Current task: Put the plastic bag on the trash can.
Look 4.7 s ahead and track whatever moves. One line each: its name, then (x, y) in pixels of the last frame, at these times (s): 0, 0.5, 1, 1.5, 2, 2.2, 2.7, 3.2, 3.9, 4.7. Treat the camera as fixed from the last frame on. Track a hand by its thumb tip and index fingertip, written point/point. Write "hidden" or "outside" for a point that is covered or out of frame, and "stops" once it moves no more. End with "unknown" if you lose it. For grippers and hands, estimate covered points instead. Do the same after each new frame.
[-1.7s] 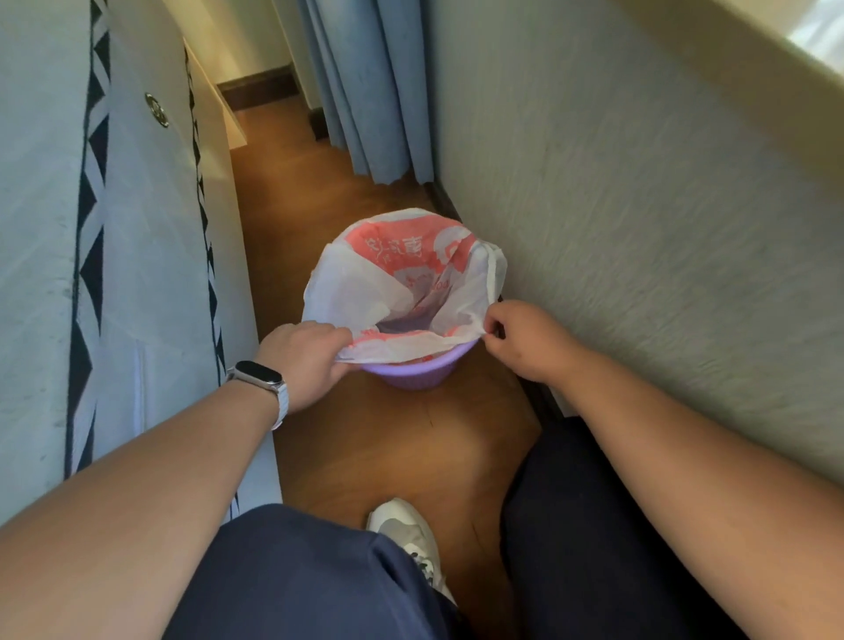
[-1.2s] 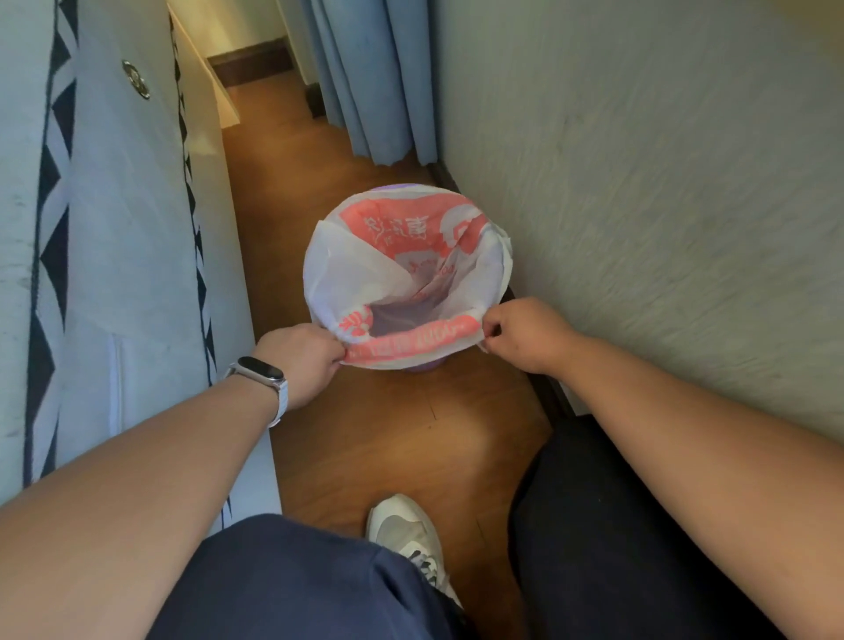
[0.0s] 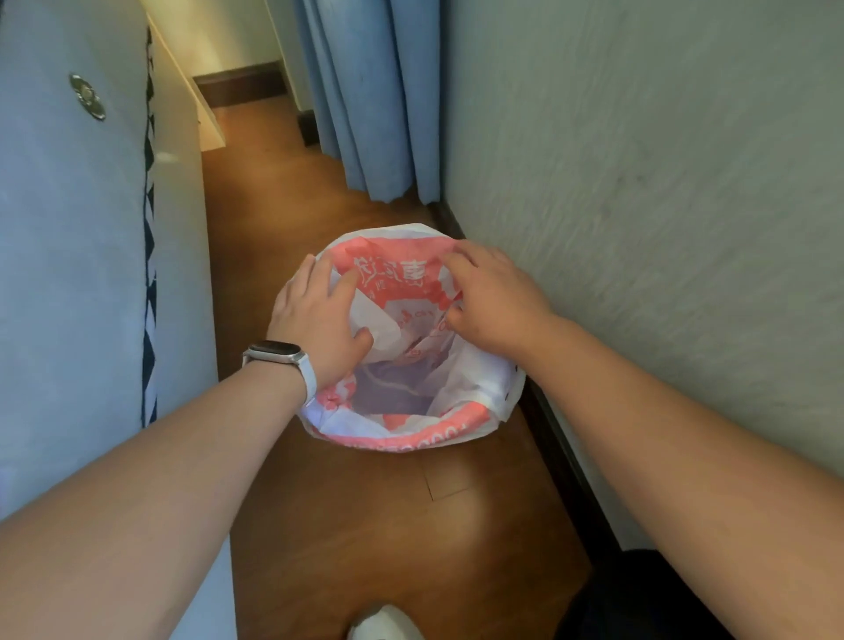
white plastic bag with red print: (411, 340) (401, 349) (386, 391) (391, 402) (393, 402) (390, 400) (386, 402) (373, 311) (379, 270) (418, 276)
purple perforated trash can: (409, 369) (399, 372) (383, 404) (384, 413) (387, 410) (387, 407) (383, 413) (365, 345) (355, 431) (425, 489)
left hand: (370, 324)/(352, 264) (328, 292)/(332, 259) (348, 292)/(333, 267) (345, 295)/(345, 267) (339, 297)/(330, 269) (343, 296)/(329, 270) (319, 313)/(316, 284) (460, 412)/(452, 389) (381, 331)/(377, 337) (405, 272)/(407, 269)
right hand: (453, 301)/(444, 251) (460, 294)/(439, 253) (431, 284)/(446, 267) (444, 282)/(444, 290) (473, 290)/(476, 278) (465, 332)/(484, 302) (471, 354)/(469, 351) (483, 338)/(472, 329) (457, 288)/(460, 306) (429, 263)/(438, 263)

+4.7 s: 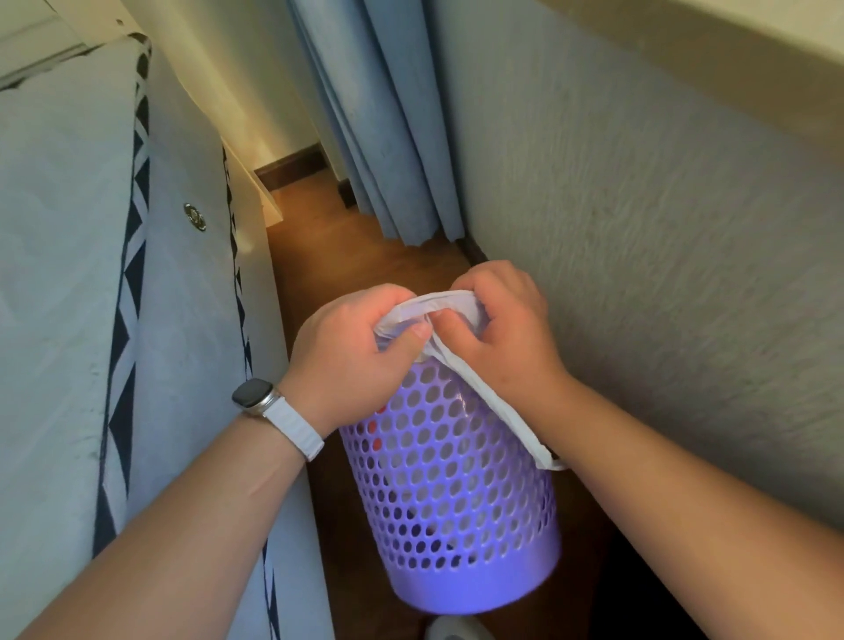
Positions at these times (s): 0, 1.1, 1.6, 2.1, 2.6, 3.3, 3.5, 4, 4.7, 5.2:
white plastic bag with red print: (433, 317) (430, 293) (428, 297) (425, 292) (437, 290) (432, 292) (430, 290) (433, 291) (429, 281) (436, 277)
purple perforated trash can: (455, 475) (438, 425) (433, 441) (432, 425) (450, 423) (450, 418) (457, 412) (439, 416) (434, 408) (445, 414)
left hand: (420, 317)/(423, 313) (423, 300)/(420, 287) (397, 288)/(390, 304) (412, 290)/(396, 301) (409, 291)/(400, 287) (391, 277)/(397, 289) (406, 283)/(412, 250) (391, 277)/(383, 302) (384, 277)/(378, 291) (425, 287)/(417, 259)
right hand: (439, 307)/(448, 303) (451, 292)/(468, 284) (453, 290)/(452, 274) (444, 290)/(454, 280) (471, 269)/(481, 268) (479, 265)/(483, 262) (476, 267)/(488, 261) (466, 279)/(468, 249) (458, 280)/(460, 256) (466, 269)/(475, 274)

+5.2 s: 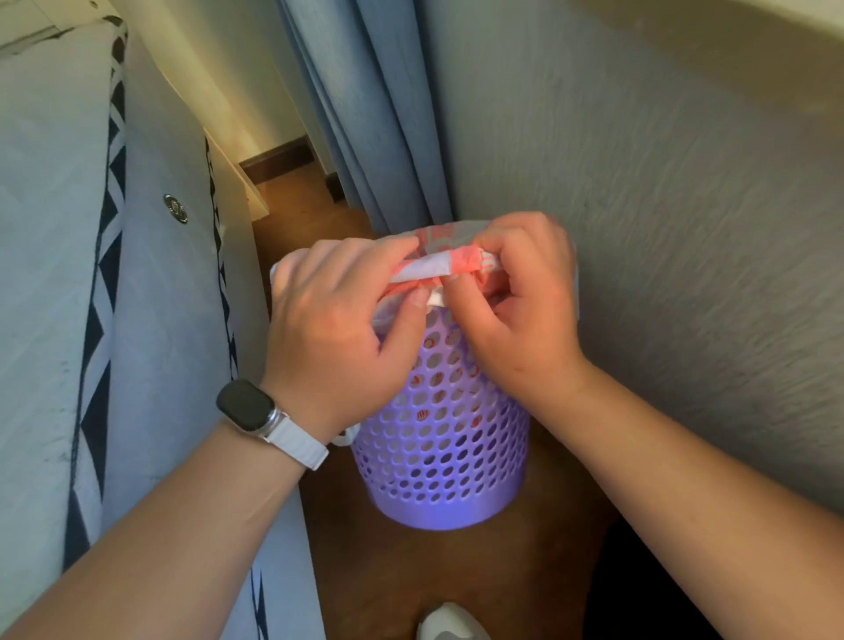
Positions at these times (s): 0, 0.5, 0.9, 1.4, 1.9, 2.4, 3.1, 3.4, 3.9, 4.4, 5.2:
white plastic bag with red print: (429, 268) (425, 272) (424, 269) (425, 277) (423, 269) (423, 278) (426, 289) (440, 284) (420, 289) (432, 275) (432, 281)
purple perforated trash can: (438, 409) (439, 418) (434, 400) (439, 416) (435, 406) (438, 412) (426, 406) (456, 407) (433, 412) (460, 419) (453, 400)
left hand: (417, 278)/(408, 249) (367, 267)/(368, 278) (414, 279)/(402, 259) (374, 268)/(361, 285) (412, 275)/(396, 271) (373, 262)/(363, 283) (377, 276)/(371, 288) (404, 284)/(393, 256) (387, 269)/(381, 271) (417, 274)/(403, 260) (385, 264)/(384, 268)
right hand: (459, 259)/(468, 264) (464, 258)/(467, 246) (439, 270)/(455, 262) (467, 259)/(468, 249) (435, 269)/(452, 265) (474, 247)/(476, 249) (453, 271)/(453, 252) (466, 260)/(473, 246) (431, 272)/(439, 240) (442, 262)/(467, 257) (477, 250)/(490, 250)

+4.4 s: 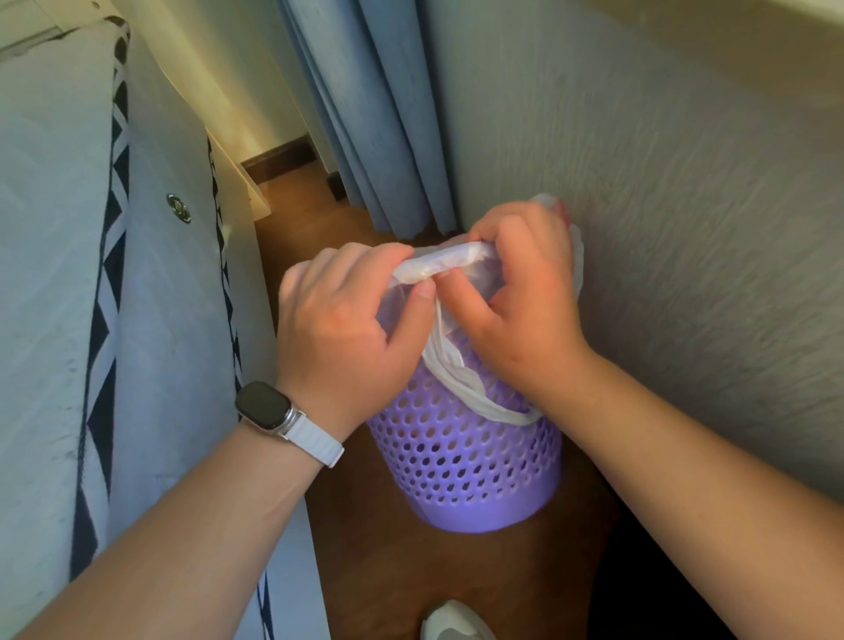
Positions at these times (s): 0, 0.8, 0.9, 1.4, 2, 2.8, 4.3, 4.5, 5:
purple perforated trash can: (464, 416) (457, 397) (457, 387) (431, 416) (458, 394) (474, 398) (453, 416) (445, 408) (470, 410)
left hand: (421, 271)/(406, 258) (389, 261)/(387, 265) (401, 268)/(400, 245) (378, 263)/(366, 290) (419, 266)/(410, 232) (385, 255)/(381, 274) (426, 281)/(414, 281) (396, 274)/(380, 288) (421, 286)/(406, 260)
right hand: (445, 258)/(470, 254) (480, 246)/(493, 247) (475, 248)/(493, 246) (460, 262)/(465, 221) (473, 236)/(489, 239) (491, 229)/(502, 235) (452, 276)/(462, 268) (460, 279)/(463, 245) (473, 267)/(483, 263)

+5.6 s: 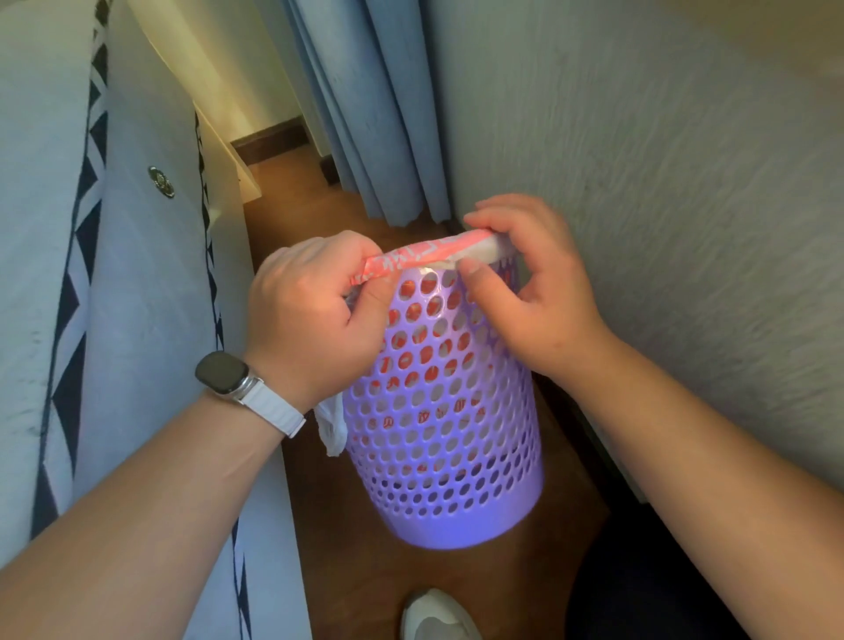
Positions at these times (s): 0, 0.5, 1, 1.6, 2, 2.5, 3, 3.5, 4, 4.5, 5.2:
white plastic bag with red print: (429, 253) (438, 255) (427, 247) (437, 260) (428, 252) (447, 260) (432, 252) (446, 264) (431, 262) (444, 266) (435, 262)
purple perforated trash can: (442, 399) (443, 396) (437, 398) (443, 401) (422, 395) (456, 399) (427, 396) (444, 402) (432, 396) (441, 403) (446, 397)
left hand: (383, 255)/(370, 273) (423, 269)/(418, 249) (373, 247)/(370, 267) (415, 261)/(412, 255) (371, 250)/(369, 265) (428, 272)/(429, 254) (375, 249)/(370, 264) (425, 270)/(421, 258) (377, 250)/(370, 267) (426, 269)/(421, 254) (411, 263)/(401, 263)
right hand: (469, 252)/(470, 222) (447, 257)/(460, 251) (473, 247)/(474, 217) (445, 255)/(454, 250) (466, 253)/(473, 221) (455, 255)/(463, 249) (464, 252)/(468, 222) (448, 266)/(460, 250) (466, 250)/(472, 235) (455, 266)/(468, 262) (464, 256)/(482, 256)

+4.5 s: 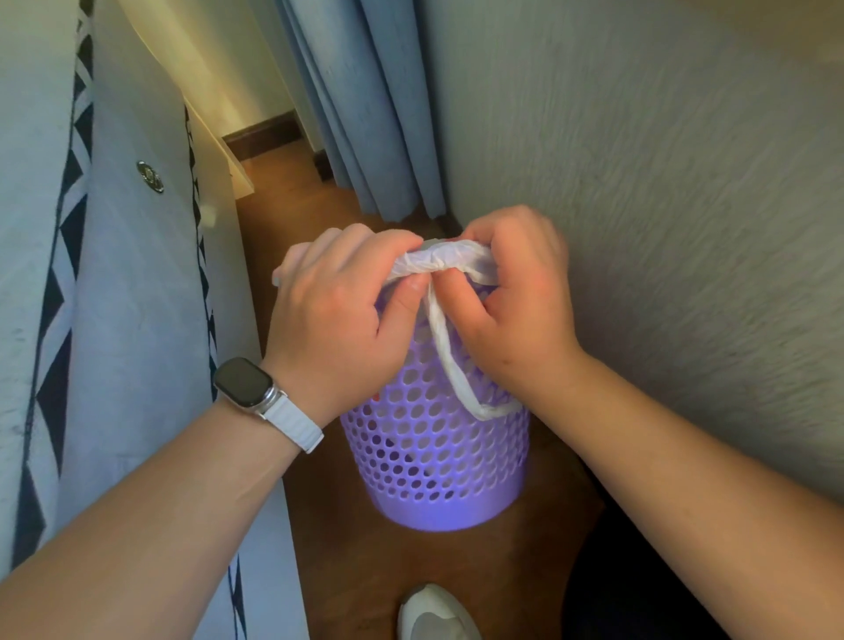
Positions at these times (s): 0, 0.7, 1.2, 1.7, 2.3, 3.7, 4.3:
white plastic bag with red print: (438, 260) (429, 256) (425, 257) (442, 260) (432, 269) (402, 292) (395, 315)
purple perforated trash can: (435, 399) (441, 392) (422, 395) (447, 392) (440, 395) (415, 363) (398, 354)
left hand: (419, 263)/(414, 247) (404, 257)/(395, 256) (382, 250)/(371, 268) (416, 267)/(407, 255) (370, 244)/(369, 261) (373, 370)/(374, 369) (380, 422)/(379, 407)
right hand: (449, 259)/(462, 255) (458, 249)/(476, 250) (440, 259)/(454, 228) (455, 251)/(482, 257) (463, 245)/(475, 220) (438, 358)/(444, 357) (425, 418)/(434, 412)

